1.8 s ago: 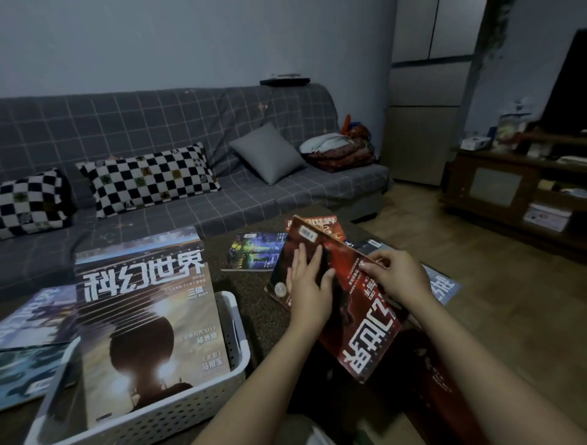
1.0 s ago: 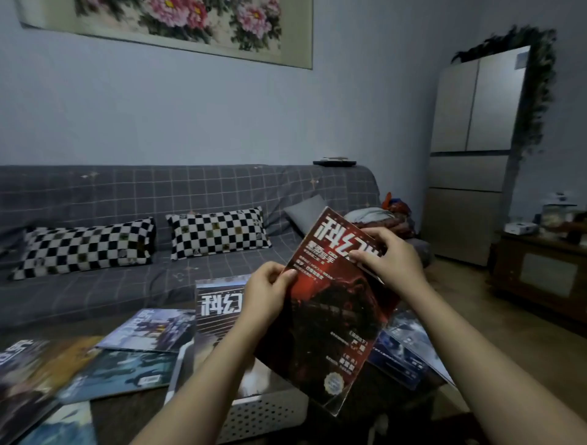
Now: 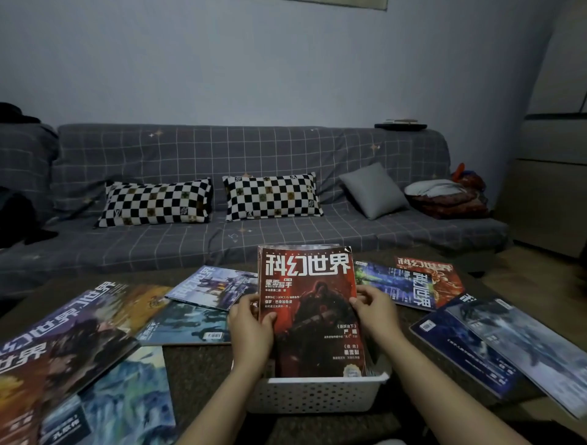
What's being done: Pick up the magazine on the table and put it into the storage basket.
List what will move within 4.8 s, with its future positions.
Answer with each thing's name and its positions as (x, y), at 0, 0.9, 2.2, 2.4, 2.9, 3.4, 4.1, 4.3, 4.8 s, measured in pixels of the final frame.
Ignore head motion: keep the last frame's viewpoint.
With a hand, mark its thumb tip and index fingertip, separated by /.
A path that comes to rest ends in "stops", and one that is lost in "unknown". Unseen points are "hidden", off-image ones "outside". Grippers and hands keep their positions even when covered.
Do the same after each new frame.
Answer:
pale blue magazine with spacecraft: (527, 349) (527, 349) (518, 356) (516, 361) (522, 369) (518, 375) (350, 279) (318, 282) (310, 313)
left hand: (274, 311)/(261, 297) (422, 314)/(417, 308) (466, 335)/(469, 331) (475, 362)/(470, 344) (484, 379)/(470, 360) (488, 333)/(479, 310) (302, 252)/(305, 252) (276, 266)/(275, 262) (273, 304)/(260, 285)
right hand: (353, 297)/(351, 288) (458, 320)/(454, 313) (508, 394)/(506, 386) (528, 407)/(529, 397) (533, 401)/(540, 401) (571, 394)/(567, 377) (397, 261)/(394, 256) (361, 261)/(360, 256) (349, 297)/(353, 286)

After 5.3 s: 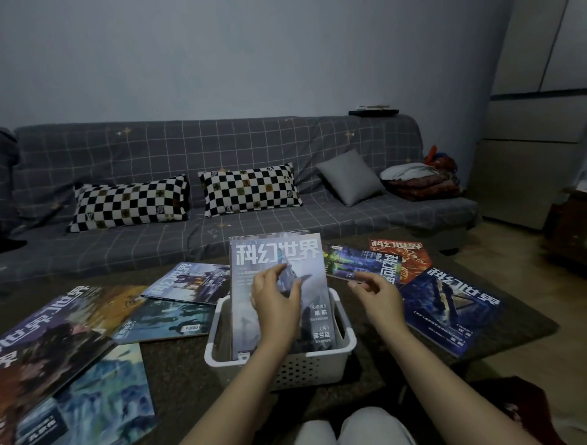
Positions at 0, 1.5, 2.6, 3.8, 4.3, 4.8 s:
dark blue magazine with golden streak: (448, 308) (464, 318) (281, 288) (287, 294) stops
teal magazine with waterfall landscape: (99, 395) (99, 395) (99, 395) (99, 395) (99, 395) (94, 414)
left hand: (298, 277)/(287, 263) (423, 305)/(416, 309) (250, 313)/(237, 300) (138, 356)/(147, 344) (84, 435)/(94, 433) outside/(83, 444)
right hand: (351, 281)/(353, 274) (482, 344)/(497, 346) (319, 295)/(327, 292) (175, 357)/(174, 338) (132, 408)/(148, 391) (128, 405)/(147, 401)

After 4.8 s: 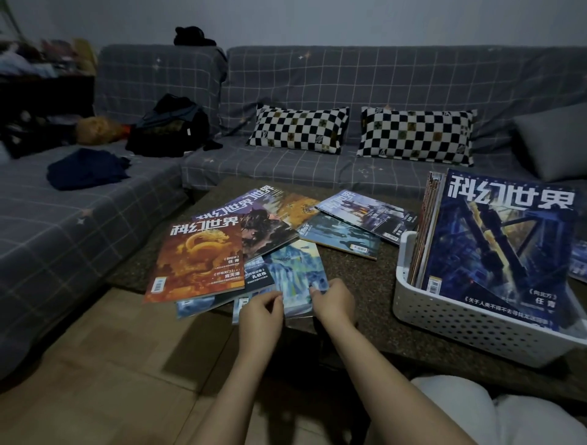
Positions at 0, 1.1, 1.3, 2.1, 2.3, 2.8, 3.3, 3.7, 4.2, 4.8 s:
teal magazine with waterfall landscape: (286, 280) (357, 324) (357, 285) (505, 197) (489, 236) (474, 250) (479, 245) stops
orange magazine with golden dragon: (199, 257) (199, 257) (199, 257) (199, 257) (199, 257) (199, 257) (199, 257) (199, 257) (202, 258) (218, 268)
left hand: (282, 295)/(285, 296) (318, 320)/(311, 324) (312, 305)/(304, 299) (448, 222)/(437, 195) (449, 250)/(439, 223) (442, 247)/(427, 228) (424, 237)/(416, 225) (285, 256)/(285, 251) (193, 283)/(178, 277) (183, 287)/(181, 292)
right hand: (314, 285)/(325, 290) (414, 322)/(411, 333) (415, 314)/(410, 316) (569, 230)/(582, 220) (555, 263)/(563, 249) (538, 273)/(569, 257) (474, 250)/(483, 228) (316, 262)/(315, 247) (249, 279)/(255, 268) (257, 279)/(258, 284)

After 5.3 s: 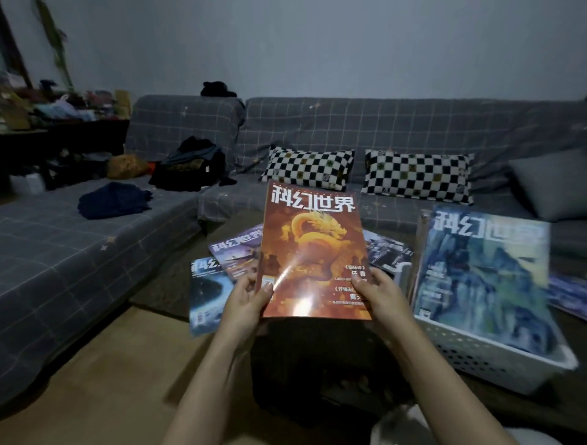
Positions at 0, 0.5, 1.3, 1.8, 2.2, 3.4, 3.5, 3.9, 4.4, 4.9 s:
orange magazine with golden dragon: (314, 252) (483, 231) (472, 280) (475, 288) (478, 277) (470, 285) (469, 284) (472, 284) (471, 282) (463, 273)
stack of magazines: (420, 257) hidden hidden (466, 274) (474, 264) (468, 267) (468, 266) (470, 266) (468, 265) (458, 252)
left hand: (272, 286)/(271, 282) (431, 253)/(435, 233) (435, 262)/(426, 251) (453, 222)/(435, 221) (458, 208)/(440, 202) (458, 227)/(432, 206) (455, 221)/(428, 209) (460, 225)/(434, 212) (462, 227)/(419, 203) (506, 275)/(498, 271)
right hand: (350, 275)/(350, 271) (535, 260)/(547, 243) (527, 295)/(546, 286) (523, 242)/(520, 245) (540, 231)/(529, 233) (531, 247)/(526, 236) (531, 242)/(524, 235) (535, 248)/(526, 239) (537, 248)/(545, 238) (548, 285)/(561, 271)

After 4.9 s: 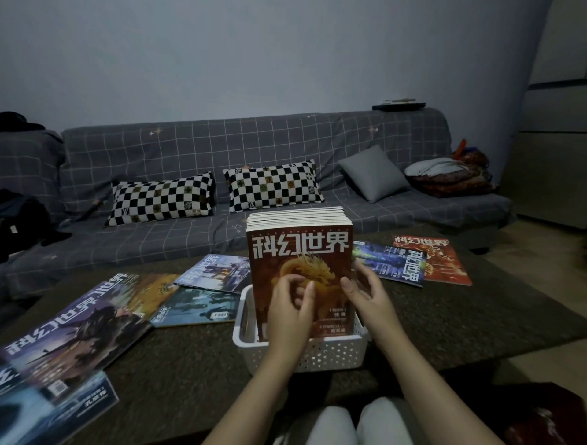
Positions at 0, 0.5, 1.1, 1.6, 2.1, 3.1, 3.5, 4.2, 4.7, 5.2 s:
purple and green forest magazine: (390, 262) (390, 262) (385, 257) (402, 261) (435, 281) (466, 256) (362, 262) (306, 285) stops
left hand: (311, 282)/(306, 280) (413, 279)/(413, 284) (401, 275)/(392, 270) (410, 269)/(411, 275) (440, 277)/(412, 263) (424, 237)/(412, 238) (309, 242)/(310, 242) (268, 286)/(261, 283) (261, 278)/(256, 280) (267, 279)/(256, 284)
right hand: (340, 280)/(352, 260) (425, 285)/(419, 277) (421, 279)/(421, 281) (443, 280)/(448, 276) (462, 288)/(479, 281) (513, 246)/(515, 226) (407, 252)/(418, 222) (346, 279)/(346, 275) (346, 277)/(350, 276) (349, 281)/(352, 273)

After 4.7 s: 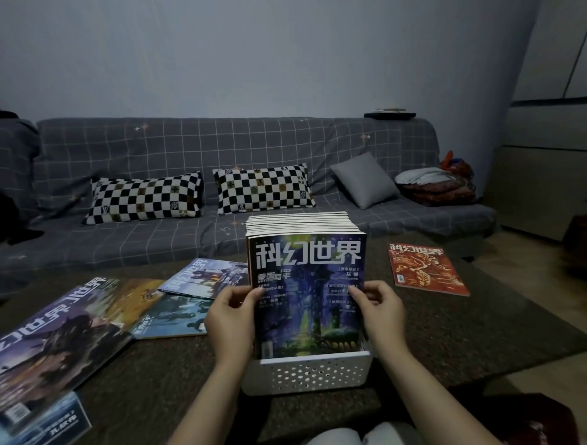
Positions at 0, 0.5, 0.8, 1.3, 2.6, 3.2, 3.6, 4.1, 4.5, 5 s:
purple and green forest magazine: (308, 295) (306, 294) (295, 291) (295, 291) (295, 291) (295, 291) (295, 291) hidden hidden hidden
red-orange magazine with lion dance art: (427, 269) (427, 269) (427, 269) (427, 269) (452, 309) (405, 271) (328, 254) (303, 287) (310, 296) (323, 280)
stack of magazines: (301, 224) (301, 224) (301, 224) (301, 224) (301, 224) (301, 224) (301, 224) (301, 224) (303, 225) (318, 215)
white perforated storage basket: (307, 367) (307, 367) (307, 367) (307, 367) (307, 367) (307, 367) (307, 367) (307, 367) (306, 368) (320, 344)
left hand: (259, 287)/(255, 290) (267, 288)/(255, 294) (333, 298)/(332, 297) (431, 280)/(431, 281) (420, 311)/(414, 313) (346, 297)/(338, 298) (279, 281)/(271, 269) (264, 304)/(249, 294) (252, 299)/(244, 284) (275, 286)/(268, 269)
right hand: (351, 287)/(355, 286) (354, 292)/(357, 282) (377, 296)/(375, 284) (458, 291)/(454, 284) (479, 332)/(494, 335) (453, 293)/(464, 285) (369, 274)/(378, 262) (348, 298)/(349, 298) (343, 297)/(353, 287) (353, 281)/(354, 283)

